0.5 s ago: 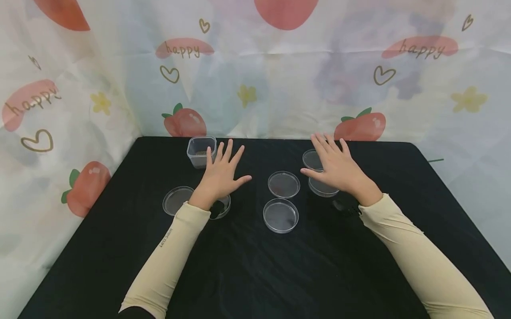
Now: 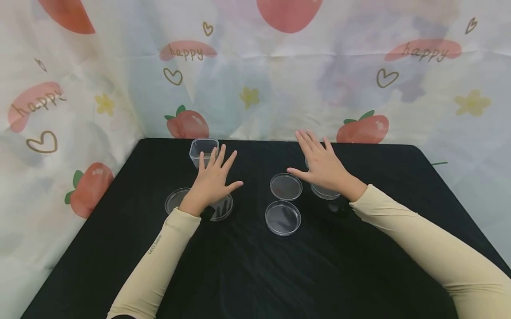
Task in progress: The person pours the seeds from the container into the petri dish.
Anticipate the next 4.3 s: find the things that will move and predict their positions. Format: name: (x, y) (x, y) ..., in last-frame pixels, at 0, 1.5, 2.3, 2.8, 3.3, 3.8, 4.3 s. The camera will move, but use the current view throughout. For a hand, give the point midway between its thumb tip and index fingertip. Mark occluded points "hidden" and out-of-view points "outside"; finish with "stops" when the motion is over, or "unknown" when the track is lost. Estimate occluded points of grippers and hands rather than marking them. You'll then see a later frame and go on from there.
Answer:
right hand: (301, 152) (234, 144) (226, 140) (222, 144) (222, 147) stops

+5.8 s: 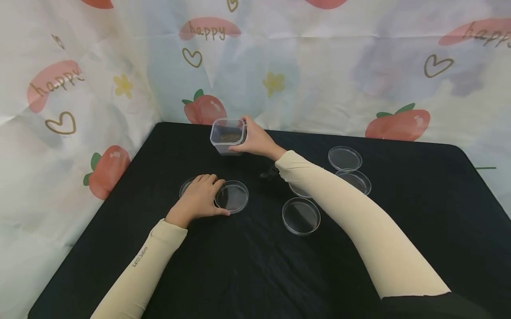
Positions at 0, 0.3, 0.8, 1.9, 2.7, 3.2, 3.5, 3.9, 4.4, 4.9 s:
clear square plastic seed container: (228, 136) (233, 137) (238, 141) (244, 164) (239, 166) (237, 166) (235, 166) stops
right hand: (243, 134) (248, 136) (253, 141) (258, 162) (254, 165) (251, 166) stops

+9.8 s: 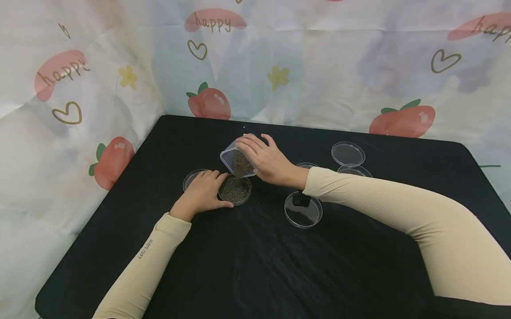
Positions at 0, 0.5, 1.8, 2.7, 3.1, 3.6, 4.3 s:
clear square plastic seed container: (240, 157) (242, 162) (243, 154) (240, 162) (249, 157) (260, 142) (263, 144)
right hand: (254, 155) (256, 161) (258, 152) (256, 159) (264, 155) (274, 141) (278, 142)

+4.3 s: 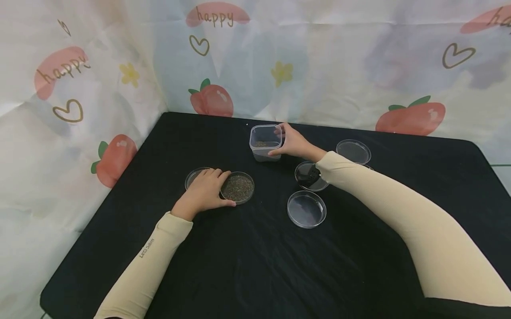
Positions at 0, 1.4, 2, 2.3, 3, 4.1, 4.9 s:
right hand: (281, 140) (245, 178) (250, 187) stops

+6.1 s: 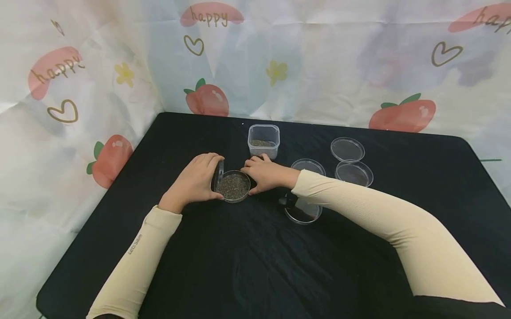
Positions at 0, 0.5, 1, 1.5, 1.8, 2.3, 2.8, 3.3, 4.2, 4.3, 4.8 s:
clear round petri dish lid: (218, 177) (233, 181) (235, 184) stops
left hand: (233, 178) (248, 182) (252, 186) (252, 186) (253, 187) (254, 187) (260, 155) (265, 135) (270, 141) stops
right hand: (254, 183) (258, 184) (265, 179) (277, 171) (293, 167) (313, 168) (325, 193) (325, 202) (321, 205) stops

